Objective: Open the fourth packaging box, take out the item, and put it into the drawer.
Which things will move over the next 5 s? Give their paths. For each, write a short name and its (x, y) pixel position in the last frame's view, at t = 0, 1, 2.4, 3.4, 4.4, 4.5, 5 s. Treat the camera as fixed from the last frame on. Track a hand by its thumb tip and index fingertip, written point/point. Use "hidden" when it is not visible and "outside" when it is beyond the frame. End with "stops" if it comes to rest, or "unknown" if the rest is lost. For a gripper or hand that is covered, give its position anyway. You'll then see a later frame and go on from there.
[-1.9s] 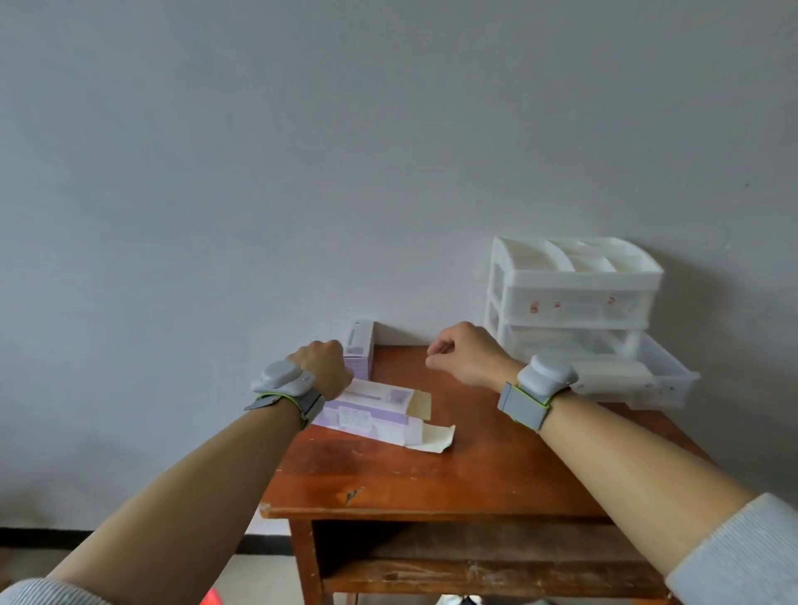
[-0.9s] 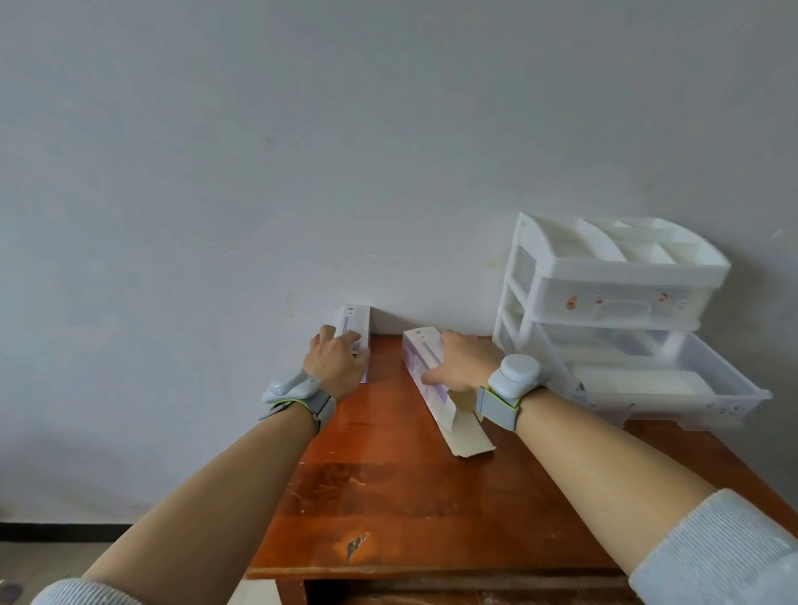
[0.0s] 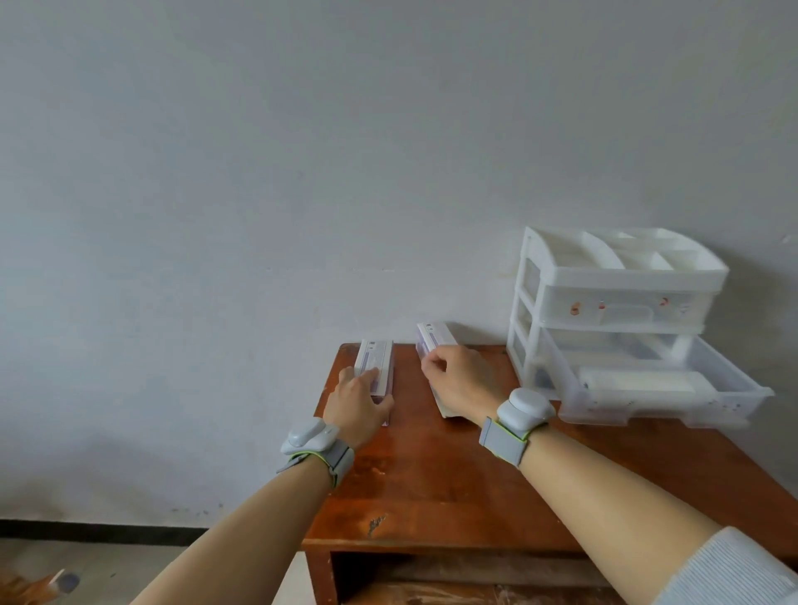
purple and white cardboard box: (373, 372) (399, 411) stops
left hand: (392, 392)/(376, 368) (367, 389)/(359, 374) (358, 405)/(350, 382) stops
right hand: (428, 363)/(424, 375) (444, 431)/(450, 423) (448, 416)/(446, 413) (450, 415)/(449, 408) (458, 421)/(464, 422) (466, 430)/(466, 422) (490, 446)/(490, 429)

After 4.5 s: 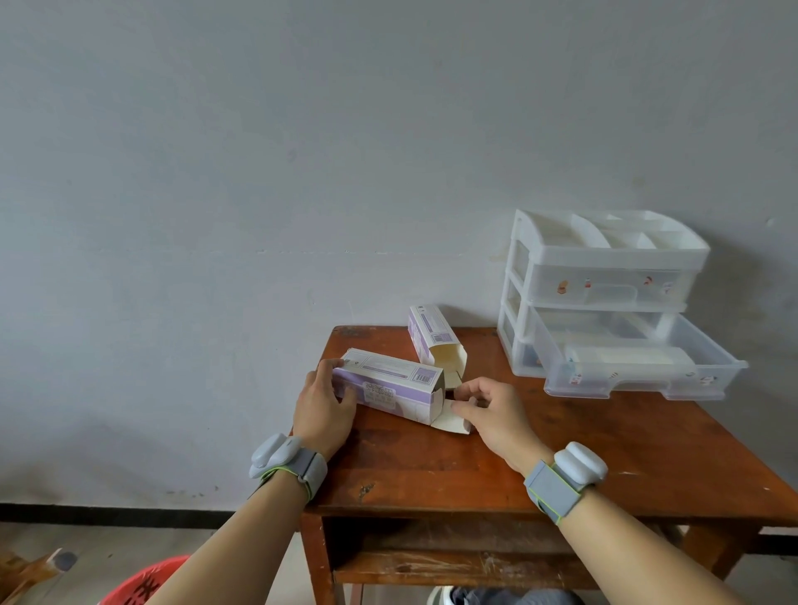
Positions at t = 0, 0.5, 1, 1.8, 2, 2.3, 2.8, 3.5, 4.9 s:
purple and white cardboard box: (388, 385) (387, 385) (388, 385) (387, 384) (387, 384) (387, 385) (385, 383) (403, 361) (369, 375)
left hand: (348, 381)/(341, 360) (347, 382)/(342, 360) (348, 381)/(341, 362) (347, 384)/(343, 367) (359, 383)/(346, 366) (361, 383)/(345, 366) (351, 374)/(334, 362) (364, 322)/(351, 332) (321, 346)/(314, 359)
right hand: (454, 405)/(454, 397) (477, 420)/(478, 405) (441, 388)/(450, 373) (449, 372)/(446, 385) (451, 381)/(447, 390) (439, 402)/(436, 403) (440, 389)/(432, 391) (442, 389)/(438, 371) (468, 390)/(466, 391)

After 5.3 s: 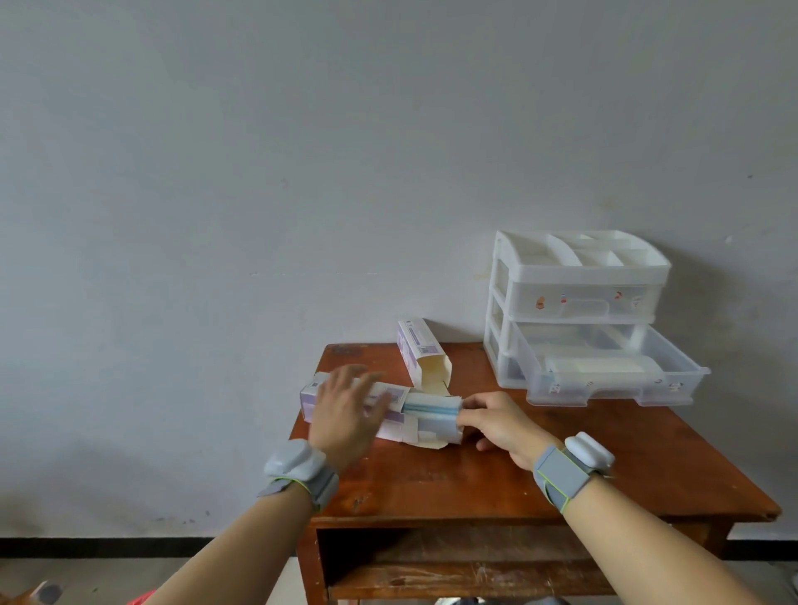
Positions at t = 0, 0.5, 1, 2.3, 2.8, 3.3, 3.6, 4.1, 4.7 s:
white and blue stack of plastic bags: (433, 417) (434, 416) (461, 422) (513, 453) (510, 460) (512, 466) (519, 472) (520, 475) (555, 404)
left hand: (390, 399)/(385, 380) (417, 418)/(411, 398) (419, 419)/(414, 391) (481, 425)/(484, 421) (487, 453)/(484, 437) (493, 462)/(486, 438) (497, 471)/(494, 449) (498, 480)/(491, 453) (526, 419)/(510, 400)
right hand: (453, 421)/(450, 416) (432, 417)/(437, 406) (487, 428)/(491, 415) (540, 463)/(528, 432) (540, 472)/(538, 458) (526, 461)/(535, 460) (521, 449)/(524, 438) (525, 486)/(527, 461) (567, 395)/(560, 371)

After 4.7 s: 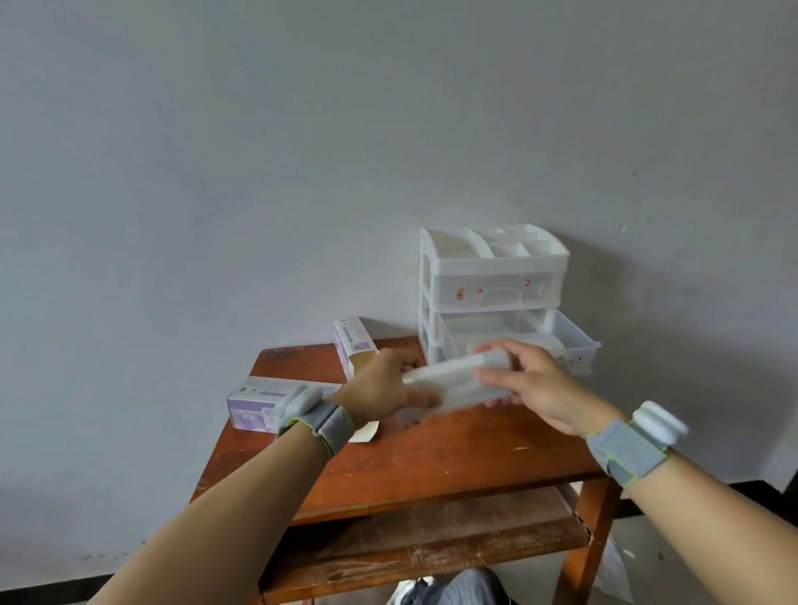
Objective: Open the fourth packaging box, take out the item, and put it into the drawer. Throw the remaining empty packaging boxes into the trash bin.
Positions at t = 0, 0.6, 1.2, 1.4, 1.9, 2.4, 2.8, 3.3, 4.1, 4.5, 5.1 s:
purple and white cardboard box: (282, 404) (282, 404) (282, 404) (282, 404) (282, 404) (282, 404) (282, 404) (282, 404) (282, 404) (295, 412) (258, 400)
white and blue stack of plastic bags: (454, 384) (512, 312) (513, 324) (513, 326) (508, 320) (508, 320) (508, 320) hidden hidden hidden hidden
translucent plastic drawer: (516, 342) (516, 342) (516, 342) (516, 342) (516, 342) (514, 351) (506, 338) (496, 327) stops
left hand: (442, 402)/(429, 386) (474, 325)/(472, 313) (499, 338)/(484, 343) (500, 340)/(483, 344) (497, 337)/(484, 333) (481, 368)/(471, 345) (466, 343)/(439, 309) (455, 325)/(432, 306) (408, 337)/(403, 339) (339, 375)/(313, 387) (284, 398)/(282, 377)
right hand: (476, 377)/(473, 355) (529, 311)/(538, 307) (520, 334)/(544, 331) (521, 334)/(545, 329) (539, 320)/(552, 324) (571, 373)/(573, 321) (557, 347)/(572, 309) (536, 331)/(555, 318) (497, 324)/(512, 325) (403, 338)/(411, 334) (342, 360)/(361, 353)

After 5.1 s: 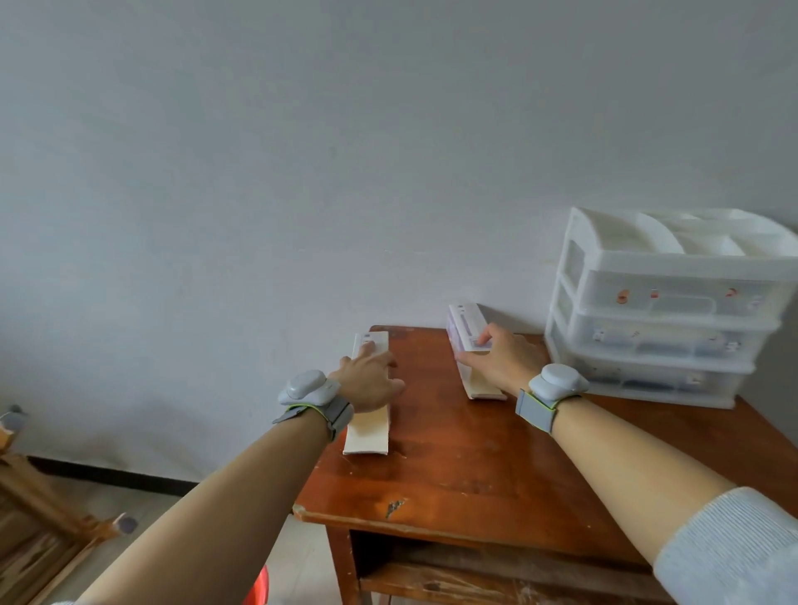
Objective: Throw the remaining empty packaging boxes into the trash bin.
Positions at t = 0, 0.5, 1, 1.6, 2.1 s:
purple and white cardboard box: (471, 339) (334, 351) (180, 460) (182, 580) outside
purple and white cardboard box: (369, 380) (283, 379) (155, 487) outside outside
left hand: (396, 384)/(394, 360) (276, 377)/(263, 372) (121, 477)/(138, 492) (148, 590)/(146, 604) outside
right hand: (460, 353)/(481, 347) (348, 360)/(360, 343) (182, 468)/(194, 465) (187, 578)/(196, 592) outside

